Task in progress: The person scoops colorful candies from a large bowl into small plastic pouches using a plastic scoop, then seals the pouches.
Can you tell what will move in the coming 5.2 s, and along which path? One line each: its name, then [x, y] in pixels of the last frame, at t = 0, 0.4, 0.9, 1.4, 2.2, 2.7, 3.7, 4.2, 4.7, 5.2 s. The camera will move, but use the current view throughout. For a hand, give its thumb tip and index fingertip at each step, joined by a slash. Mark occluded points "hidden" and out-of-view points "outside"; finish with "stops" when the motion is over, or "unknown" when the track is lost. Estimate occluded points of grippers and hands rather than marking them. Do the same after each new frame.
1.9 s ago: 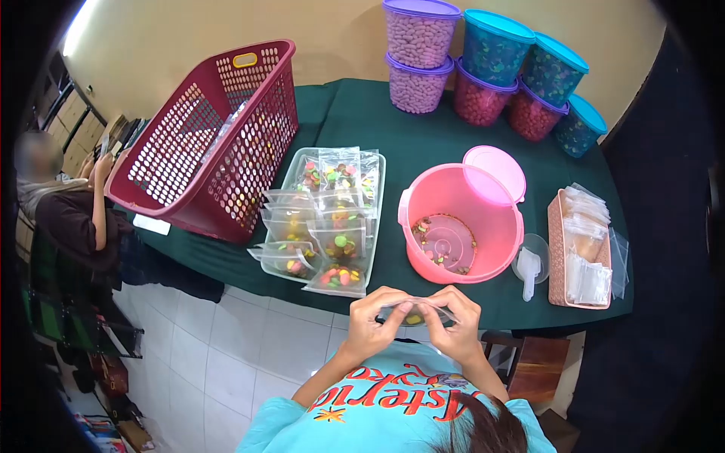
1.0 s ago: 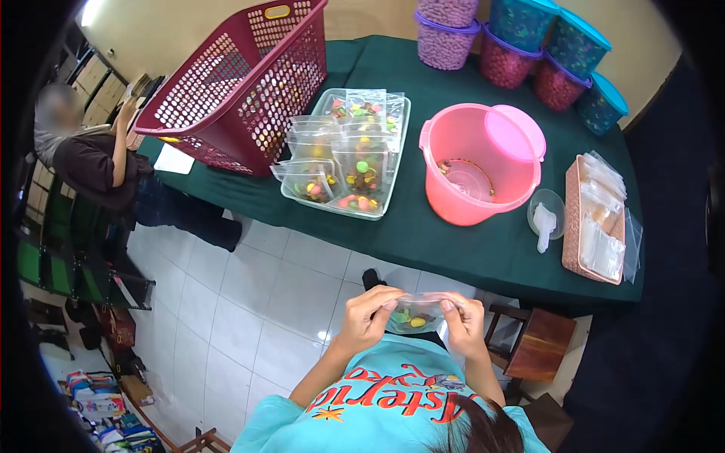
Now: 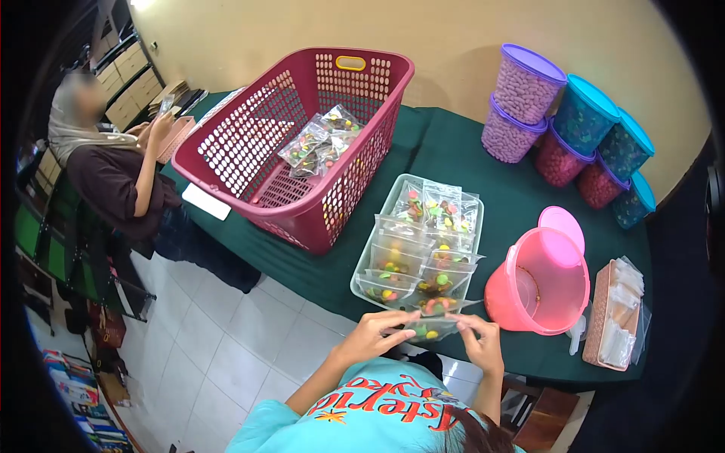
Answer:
clear zip pouch of candies: [429, 328] [455, 290] [426, 310] [426, 309] [413, 347] [419, 355] [485, 315] [487, 289] [437, 273] [454, 251]
mint green plastic tray: [421, 247] [421, 247] [421, 247] [421, 252] [425, 278] [425, 279] [453, 245] [454, 212] [424, 189] [409, 154]
pile of filled candy pouches: [420, 245] [420, 245] [420, 245] [420, 245] [417, 266] [413, 262] [440, 201] [475, 174] [495, 190] [494, 157]
left hand: [409, 332]/[418, 314] [379, 292]/[355, 270] [413, 316]/[386, 313] [417, 313]/[407, 302] [400, 358]/[382, 344] [406, 372]/[371, 355] [426, 334]/[361, 298] [408, 285]/[308, 222] [372, 292]/[351, 243] [375, 260]/[356, 233]
right hand: [460, 325]/[452, 316] [504, 298]/[502, 286] [461, 313]/[454, 301] [465, 321]/[471, 297] [478, 316]/[464, 297] [493, 315]/[472, 296] unknown

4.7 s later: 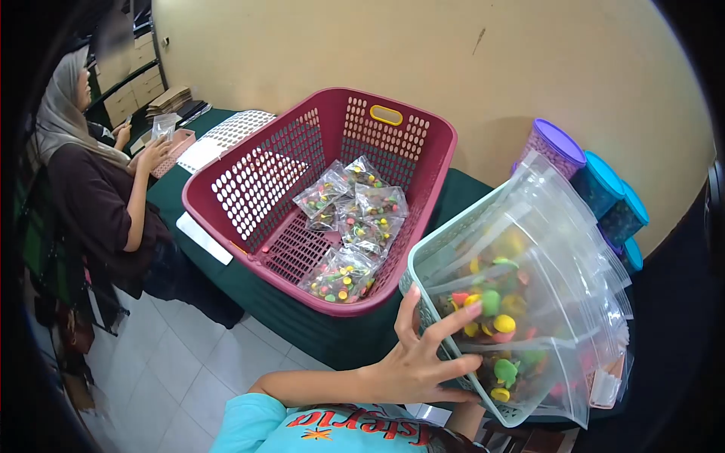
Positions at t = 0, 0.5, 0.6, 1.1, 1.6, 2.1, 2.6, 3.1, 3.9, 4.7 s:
clear zip pouch of candies: [532, 376] [561, 367] [546, 360] [477, 304] [329, 196] hidden hidden hidden hidden hidden
mint green plastic tray: [504, 294] [494, 264] [484, 254] [379, 199] [303, 153] [251, 121] [269, 117] [471, 238] [459, 329] [466, 321]
pile of filled candy pouches: [532, 277] [535, 247] [525, 239] [505, 191] [407, 191] [328, 223] stops
left hand: [475, 394]/[474, 363] [497, 376]/[490, 360] [490, 371]/[478, 355] [384, 322]/[372, 300] [274, 220]/[283, 219] [259, 191]/[265, 202] [252, 225]/[268, 219] [351, 392]/[355, 370] [435, 394]/[437, 387] [447, 377]/[440, 371]

